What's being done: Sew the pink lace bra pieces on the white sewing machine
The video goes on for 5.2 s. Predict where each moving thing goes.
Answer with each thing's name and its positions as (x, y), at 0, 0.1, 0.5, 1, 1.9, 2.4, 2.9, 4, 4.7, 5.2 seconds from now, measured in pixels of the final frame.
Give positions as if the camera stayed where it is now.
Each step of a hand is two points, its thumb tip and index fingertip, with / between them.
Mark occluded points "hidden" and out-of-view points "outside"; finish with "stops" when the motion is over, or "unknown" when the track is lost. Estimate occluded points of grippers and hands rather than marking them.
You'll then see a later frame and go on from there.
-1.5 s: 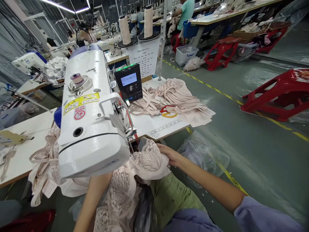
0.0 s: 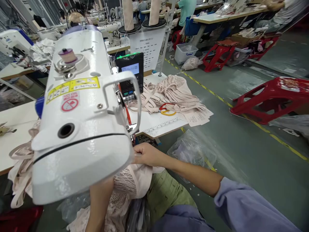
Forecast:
pink lace bra: (131, 182) (134, 177) (137, 175) (142, 173) (149, 159) (153, 163) stops
pink lace bra: hidden hidden hidden hidden (119, 189) (132, 198) (152, 211) (162, 200) (140, 190) (134, 181)
left hand: (112, 164)/(111, 168) (111, 169)/(105, 162) (140, 193)/(122, 179) (125, 184)/(121, 168) unknown
right hand: (128, 162)/(140, 159) (130, 163)/(142, 159) (141, 161)/(149, 163) (155, 158)/(156, 162) (144, 174)/(139, 156) unknown

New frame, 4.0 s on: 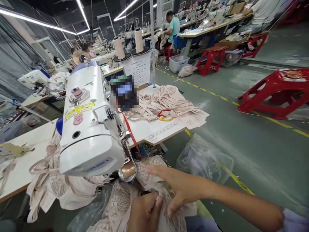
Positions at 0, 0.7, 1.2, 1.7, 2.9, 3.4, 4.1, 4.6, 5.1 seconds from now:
pink lace bra: (167, 206) (143, 196) (138, 188) (140, 187) (140, 200) (137, 194) (135, 186) (134, 183) (133, 184)
left hand: (159, 199)/(160, 214) (130, 175)/(128, 187) (117, 173)/(116, 179) (117, 173)/(116, 184) (178, 222)/(168, 194) (129, 179)/(123, 193) (116, 170)/(111, 173) unknown
right hand: (170, 219)/(147, 173) (135, 173)/(141, 168) (132, 165)/(135, 160) (134, 166)/(137, 159) unknown

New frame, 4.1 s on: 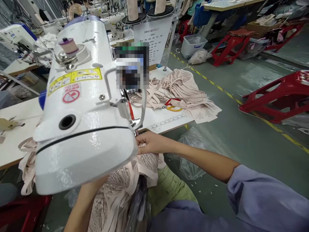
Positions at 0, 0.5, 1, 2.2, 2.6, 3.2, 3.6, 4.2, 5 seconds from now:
pink lace bra: (133, 173) (133, 171) (131, 170) (158, 197) (137, 177) (140, 171) (139, 169) (159, 160) (152, 158)
pink lace bra: hidden hidden hidden hidden hidden hidden hidden (114, 203) (103, 209)
right hand: (134, 155)/(137, 152) (134, 155)/(136, 151) (147, 152)/(133, 148) (140, 178)/(140, 175) (130, 158)/(142, 153) (135, 157)/(144, 155) (147, 157)/(155, 161) (176, 142)/(177, 145) (140, 178)/(137, 160)

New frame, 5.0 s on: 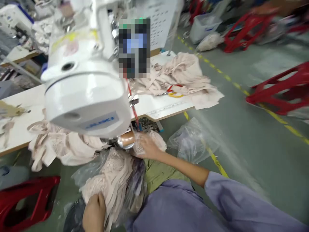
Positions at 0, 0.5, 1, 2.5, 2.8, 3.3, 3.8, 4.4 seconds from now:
pink lace bra: (104, 184) (130, 181) (173, 176) (132, 152) (140, 147) (133, 154) (137, 170) (132, 148)
right hand: (137, 160)/(135, 145) (127, 172)/(127, 167) (185, 192)/(178, 176) (147, 160)/(140, 155) (156, 144)/(155, 151) (160, 182)/(161, 191) (139, 161)/(142, 163) (130, 140)/(134, 139)

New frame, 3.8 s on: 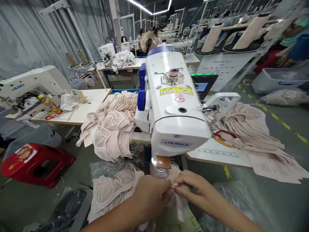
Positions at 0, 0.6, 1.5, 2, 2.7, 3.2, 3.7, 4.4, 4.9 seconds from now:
pink lace bra: (173, 193) (179, 165) (180, 162) (176, 163) (217, 200) (180, 166) (179, 166) (171, 168) (181, 171)
left hand: (170, 189)/(165, 197) (155, 154)/(149, 158) unknown
right hand: (174, 185)/(173, 189) (169, 160)/(170, 161) (171, 156)/(168, 149) (187, 161)/(176, 157) (180, 195)/(174, 198) unknown

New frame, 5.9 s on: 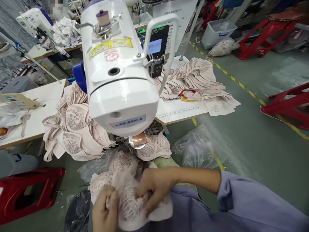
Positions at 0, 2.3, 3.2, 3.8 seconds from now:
pink lace bra: (129, 200) (151, 137) (183, 136) (173, 156)
left hand: (120, 190)/(121, 194) (124, 140)/(120, 150) (140, 156)/(139, 147) (155, 161)/(151, 170)
right hand: (148, 225)/(146, 201) (148, 142)/(143, 136) (177, 151)/(173, 158) (160, 158)/(157, 158)

